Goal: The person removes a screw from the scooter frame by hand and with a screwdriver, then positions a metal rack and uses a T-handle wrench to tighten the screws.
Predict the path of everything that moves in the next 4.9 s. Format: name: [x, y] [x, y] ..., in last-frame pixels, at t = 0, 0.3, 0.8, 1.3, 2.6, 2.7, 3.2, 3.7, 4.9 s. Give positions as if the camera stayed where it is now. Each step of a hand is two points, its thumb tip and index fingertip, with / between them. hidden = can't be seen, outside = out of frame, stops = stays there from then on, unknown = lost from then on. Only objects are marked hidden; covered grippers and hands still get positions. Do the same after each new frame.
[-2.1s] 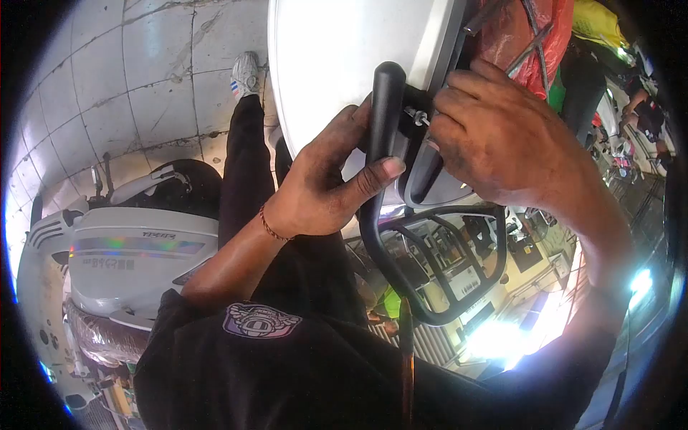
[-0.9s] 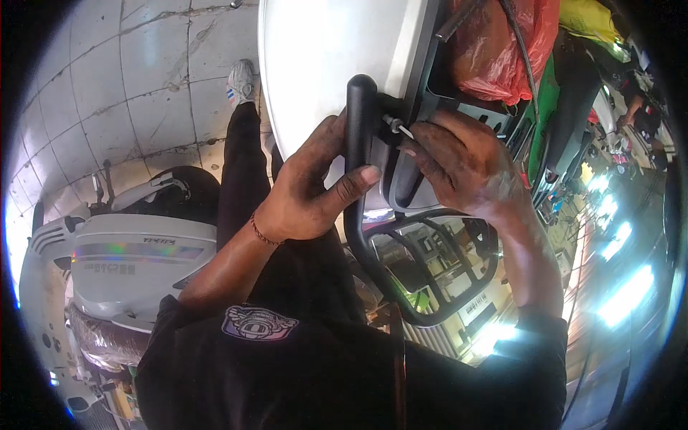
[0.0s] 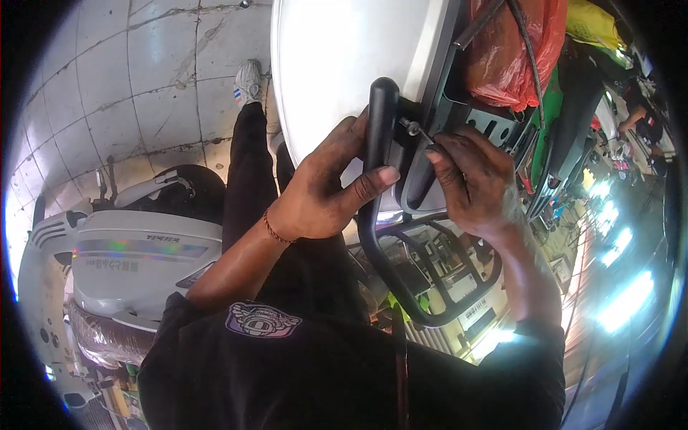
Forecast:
black tubular metal rack: [411, 269] [414, 268] [413, 270] [416, 268] [432, 267] [434, 267] [435, 268] [458, 263] [429, 267]
silver L-shaped hex key: [430, 141] [428, 137] [428, 142] [426, 143] [517, 112] [517, 121] [515, 161] hidden [510, 103]
left hand: [393, 173]/[388, 113] [392, 172]/[386, 110] [398, 172]/[394, 124] [393, 171]/[390, 124] [394, 171]/[368, 108] [401, 172]/[374, 107] [392, 167]/[368, 109] [398, 164]/[369, 104] [399, 168]/[389, 119]
right hand: [435, 152]/[433, 137] [434, 154]/[434, 141] [429, 144]/[424, 157] [423, 168]/[426, 157] [442, 162]/[448, 149] [440, 163]/[446, 158] [429, 164]/[433, 153] [429, 152]/[433, 135] [444, 147]/[445, 140]

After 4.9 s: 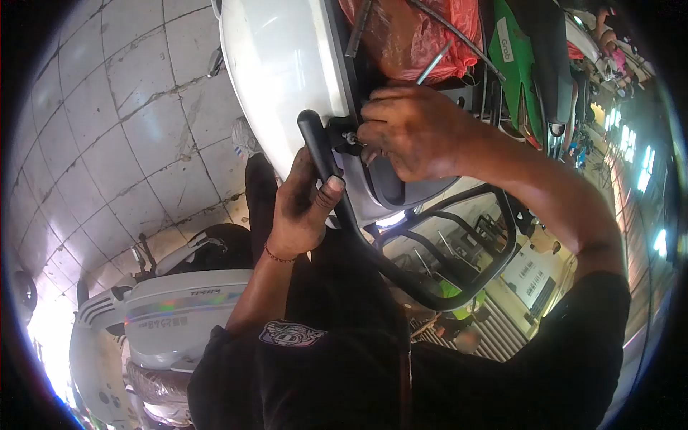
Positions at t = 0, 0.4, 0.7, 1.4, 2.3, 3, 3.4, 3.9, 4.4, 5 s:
black tubular metal rack: [425, 253] [433, 267] [427, 254] [427, 249] [472, 240] [483, 229] [476, 225] [467, 215] [460, 221] [453, 225]
silver L-shaped hex key: [425, 75] [360, 147] [365, 147] [406, 51] [518, 116] [506, 118] stops
silver bolt: hidden hidden hidden hidden [492, 121] [484, 124] [488, 104] stops
left hand: [342, 175]/[331, 138] [343, 175]/[330, 137] [340, 176]/[328, 142] [342, 177]/[323, 134] [360, 163]/[335, 129] [487, 125]/[492, 119] [492, 109]/[500, 97] [495, 99]/[497, 94] [491, 105]/[490, 97] [494, 107]/[492, 99]
right hand: [382, 142]/[379, 136] [356, 160]/[360, 162] [369, 156]/[370, 143] [385, 140]/[375, 132] [500, 110]/[510, 113] [509, 115]/[495, 106] [504, 110]/[492, 104] [501, 110]/[496, 108] [500, 116]/[494, 104] [501, 116]/[498, 110]

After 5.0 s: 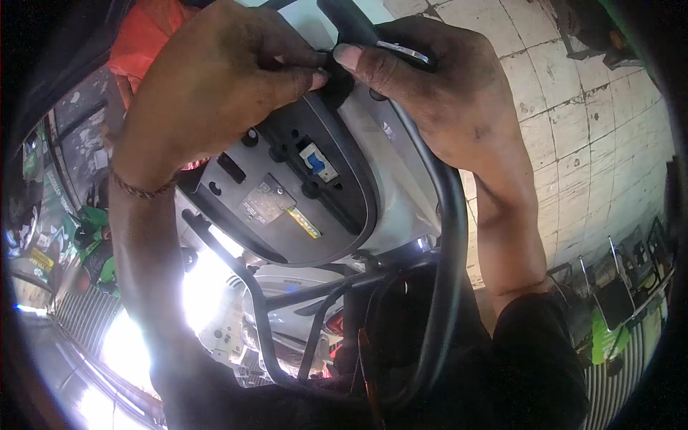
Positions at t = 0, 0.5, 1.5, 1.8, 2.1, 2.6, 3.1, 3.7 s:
silver L-shaped hex key: [404, 52] [402, 52] [261, 96] [221, 166] [242, 158] [218, 169] [217, 122] hidden
silver bolt: [324, 73] [324, 77] hidden hidden hidden [275, 149] [301, 127] hidden
left hand: [315, 77]/[313, 61] [321, 89]/[310, 74] [297, 94]/[293, 73] [295, 104]/[293, 81] [302, 118]/[297, 85] [219, 94]/[195, 63] [235, 87]/[231, 69] [264, 126]/[229, 111]
right hand: [365, 71]/[364, 59] [346, 79]/[378, 61] unknown

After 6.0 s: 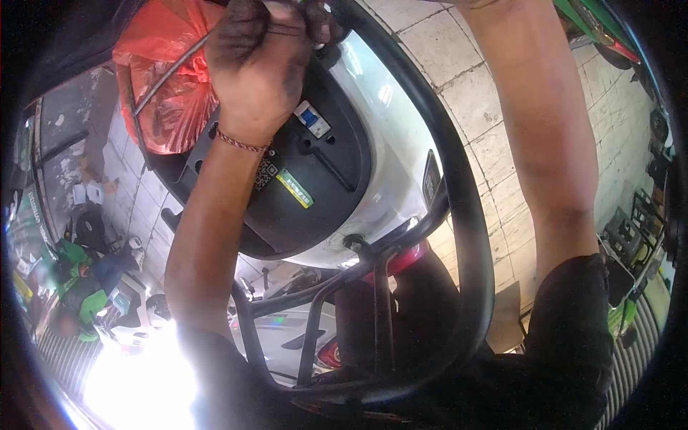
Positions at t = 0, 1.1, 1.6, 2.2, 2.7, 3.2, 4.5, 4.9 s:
silver L-shaped hex key: hidden outside outside outside outside outside [293, 12] [333, 4]

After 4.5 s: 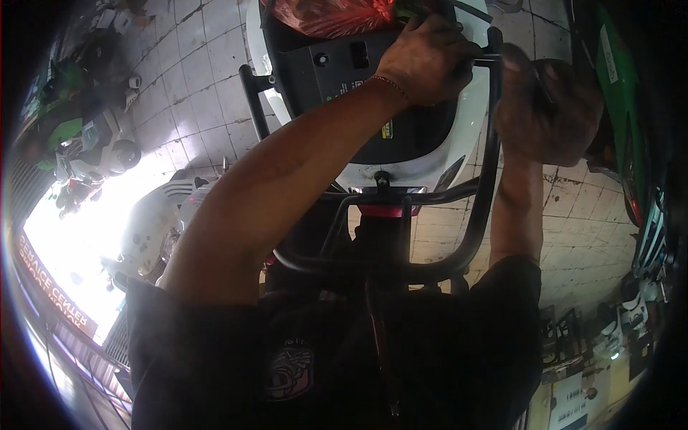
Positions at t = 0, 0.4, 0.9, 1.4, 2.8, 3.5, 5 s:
silver L-shaped hex key: [492, 58] [513, 81] [502, 54] [506, 51] [507, 71] [492, 65] [510, 56]
left hand: [466, 67]/[469, 50] [464, 67]/[471, 49] [466, 65]/[474, 49] [466, 67]/[474, 52] [466, 68]/[479, 47] [466, 67]/[467, 47] [263, 118]/[256, 107]
right hand: [505, 41]/[537, 41] [562, 115]/[500, 60] [483, 54]/[510, 38] [535, 38]/[508, 16] [501, 40]/[511, 25] [498, 82]/[498, 57] [548, 1]/[558, 24]

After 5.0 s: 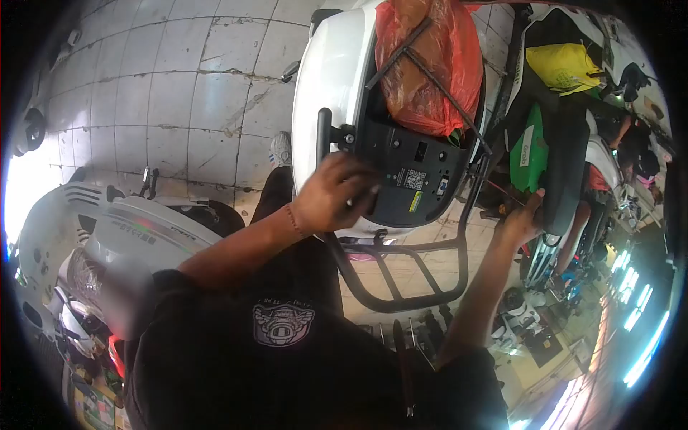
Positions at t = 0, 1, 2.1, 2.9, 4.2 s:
silver L-shaped hex key: [507, 195] [380, 157] [378, 154] [373, 169] [371, 160]
left hand: [371, 189]/[380, 181] [338, 152]/[337, 126] [362, 147]/[364, 140] [363, 151]/[369, 141] [333, 137]/[360, 120]
right hand: [542, 189]/[534, 186] [427, 155]/[421, 153] [410, 136]/[414, 139] [406, 159]/[412, 147] [392, 148]/[398, 155]

